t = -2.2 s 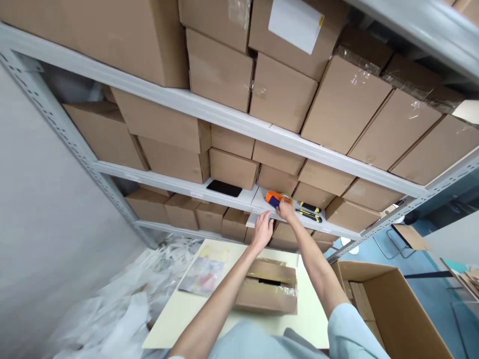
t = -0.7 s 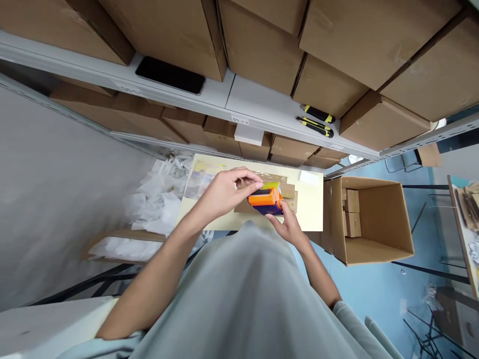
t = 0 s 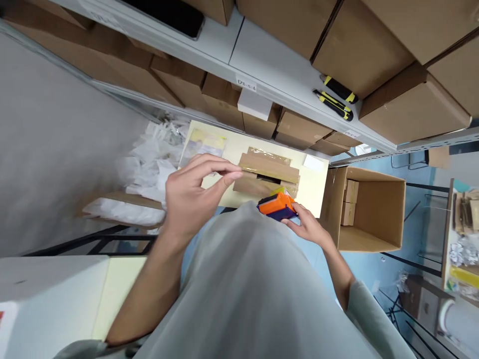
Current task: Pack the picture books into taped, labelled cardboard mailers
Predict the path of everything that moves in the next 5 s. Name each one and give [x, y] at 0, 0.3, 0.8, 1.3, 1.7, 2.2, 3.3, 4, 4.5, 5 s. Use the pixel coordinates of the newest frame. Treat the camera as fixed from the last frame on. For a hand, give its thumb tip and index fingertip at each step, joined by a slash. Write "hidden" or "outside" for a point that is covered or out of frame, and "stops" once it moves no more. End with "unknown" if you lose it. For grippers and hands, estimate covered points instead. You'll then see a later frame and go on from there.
orange and blue tape dispenser: [278, 206] [282, 189] [271, 179] [270, 181] [270, 183] [274, 182] [319, 191] [325, 199] [313, 196] [310, 182]
left hand: [240, 172]/[236, 174] [232, 174]/[231, 174] [229, 168]/[229, 171] unknown
right hand: [281, 219]/[284, 213] [288, 197]/[290, 195] [274, 185]/[277, 184] [272, 186]/[274, 184] [271, 188]/[274, 187] [275, 189]/[285, 187] [323, 196]/[324, 195] [330, 205]/[330, 205] [315, 204]/[316, 201] [310, 188]/[311, 186]

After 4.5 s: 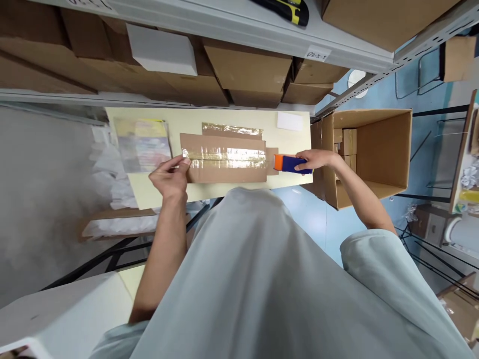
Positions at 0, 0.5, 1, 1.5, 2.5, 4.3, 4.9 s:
orange and blue tape dispenser: [292, 164] [284, 147] outside outside stops
small cardboard mailer box: [226, 158] [218, 160] [205, 164] [205, 164] [228, 160] [211, 142] [217, 139]
right hand: [295, 172]/[297, 169] [283, 155]/[287, 151] outside [189, 59]/[185, 4] [260, 154]/[272, 147] [263, 138]/[259, 134] [270, 148]/[267, 144]

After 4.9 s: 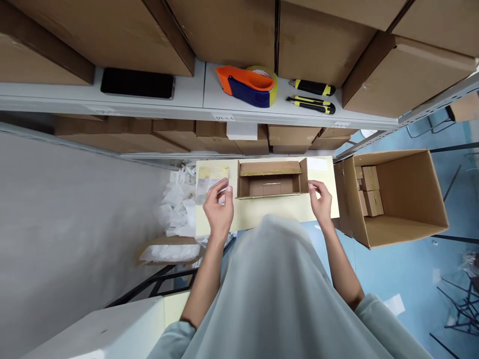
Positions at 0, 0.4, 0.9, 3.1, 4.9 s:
small cardboard mailer box: [272, 179] [269, 182] [270, 183] [271, 200] [271, 200]
plastic-wrapped picture book: [210, 182] [210, 182] [210, 182] [184, 186] [271, 198]
left hand: [228, 187]/[230, 181] [252, 191]/[247, 181] [254, 210]/[253, 197] [187, 198]/[183, 193] [266, 190]/[267, 188]
right hand: [310, 185]/[305, 182] [294, 185]/[290, 174] [292, 166]/[287, 158] [174, 199]/[186, 189] unknown

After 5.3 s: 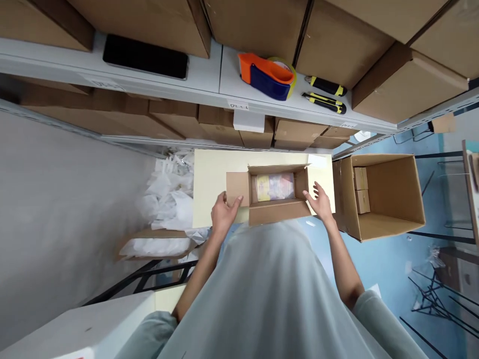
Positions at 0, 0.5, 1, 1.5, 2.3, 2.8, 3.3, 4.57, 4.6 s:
orange and blue tape dispenser: [267, 77] [267, 77] [267, 77] [267, 77] [267, 77] [264, 75] [252, 153] [248, 194] [248, 194]
small cardboard mailer box: [277, 191] [256, 180] stops
left hand: [239, 196]/[228, 191] [238, 192]/[235, 182] [242, 183]/[226, 157] [236, 178]/[239, 179] [234, 152]/[236, 148] [243, 103]/[252, 99] [237, 178]/[240, 175] [236, 185]/[238, 184] [237, 185]/[238, 184]
right hand: [307, 189]/[313, 180] [271, 189]/[279, 178] [285, 186]/[294, 171] [284, 182]/[284, 173] [282, 144]/[284, 137] [265, 90]/[273, 76] [248, 162]/[248, 154] [256, 210]/[258, 200] [256, 210]/[259, 199]

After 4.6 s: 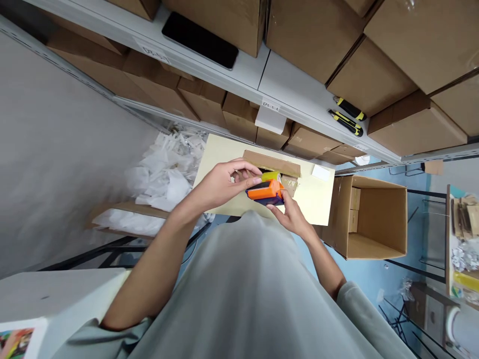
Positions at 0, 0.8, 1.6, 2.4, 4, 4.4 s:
orange and blue tape dispenser: [266, 188] [283, 195] [279, 175] [270, 173] [306, 185] [301, 160]
small cardboard mailer box: [274, 171] [274, 171] [264, 174] [265, 178] [259, 177] [259, 177]
left hand: [265, 177]/[261, 177] [254, 169]/[254, 174] [232, 164]/[232, 168] [235, 167]/[232, 165] [244, 171]/[242, 171] [242, 172]/[240, 172]
right hand: [267, 206]/[270, 196] [288, 205]/[292, 203] [277, 176]/[282, 179] [266, 175]/[274, 178] [314, 191]/[311, 187] unknown

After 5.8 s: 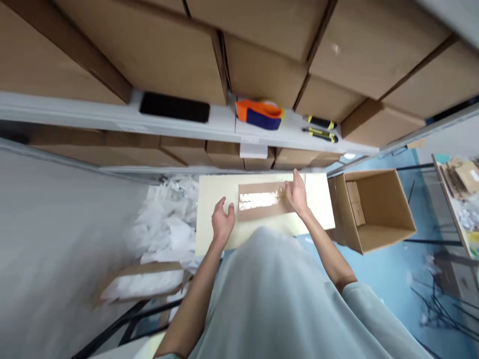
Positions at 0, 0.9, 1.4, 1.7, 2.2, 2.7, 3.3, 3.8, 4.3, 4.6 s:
white shipping label: [314, 179] [314, 179] [314, 179] [314, 179] [314, 179] [310, 181] [315, 179] [296, 181] [299, 181] [300, 182]
left hand: [233, 203]/[229, 195] [253, 209]/[251, 204] [251, 222]/[249, 217] [256, 223]/[249, 215] [308, 189]/[305, 184] [304, 186]/[302, 182] [311, 177]/[306, 177] unknown
right hand: [286, 181]/[292, 169] [293, 203]/[295, 200] [295, 219]/[291, 209] [295, 221]/[291, 209] [322, 186]/[321, 184] [318, 184]/[315, 182] [321, 180]/[314, 180] [306, 186]/[300, 177] stops

